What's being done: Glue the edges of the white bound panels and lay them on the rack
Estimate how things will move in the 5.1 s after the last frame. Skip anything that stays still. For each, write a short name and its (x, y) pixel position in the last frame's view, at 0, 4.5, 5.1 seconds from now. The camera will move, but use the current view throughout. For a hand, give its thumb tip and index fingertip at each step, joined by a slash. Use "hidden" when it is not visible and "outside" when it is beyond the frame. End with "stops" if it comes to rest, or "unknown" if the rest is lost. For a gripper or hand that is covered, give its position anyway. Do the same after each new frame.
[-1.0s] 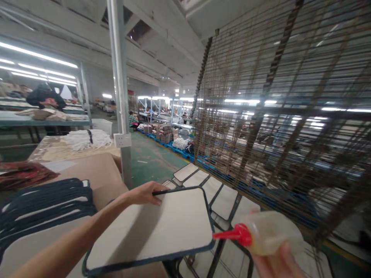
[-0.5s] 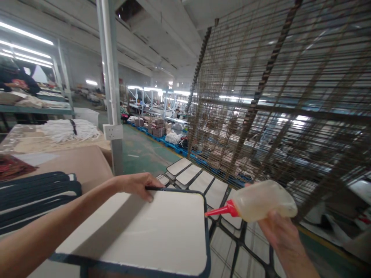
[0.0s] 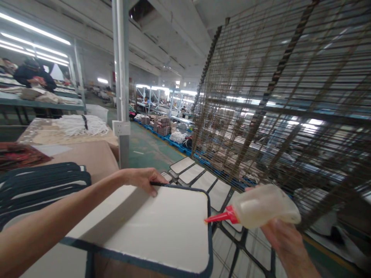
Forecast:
white panel with dark bound edge: (148, 227) (154, 220) (156, 220)
glue squeeze bottle with red nozzle: (262, 207) (217, 235) (205, 219)
left hand: (158, 202)/(169, 196) (157, 191)/(163, 185) (158, 189)/(163, 186)
right hand: (272, 212)/(259, 191) (215, 243)/(221, 218) (205, 219)/(216, 209)

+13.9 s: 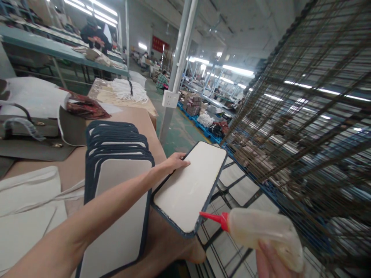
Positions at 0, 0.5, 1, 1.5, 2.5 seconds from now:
white panel with dark bound edge: (191, 185) (188, 185) (192, 189) (197, 197) (208, 207)
glue squeeze bottle with red nozzle: hidden hidden hidden (284, 214) (330, 232)
left hand: (191, 165)/(194, 162) (191, 162)/(192, 159) (197, 162)/(197, 159) (204, 172)/(205, 167) (216, 182)/(215, 179)

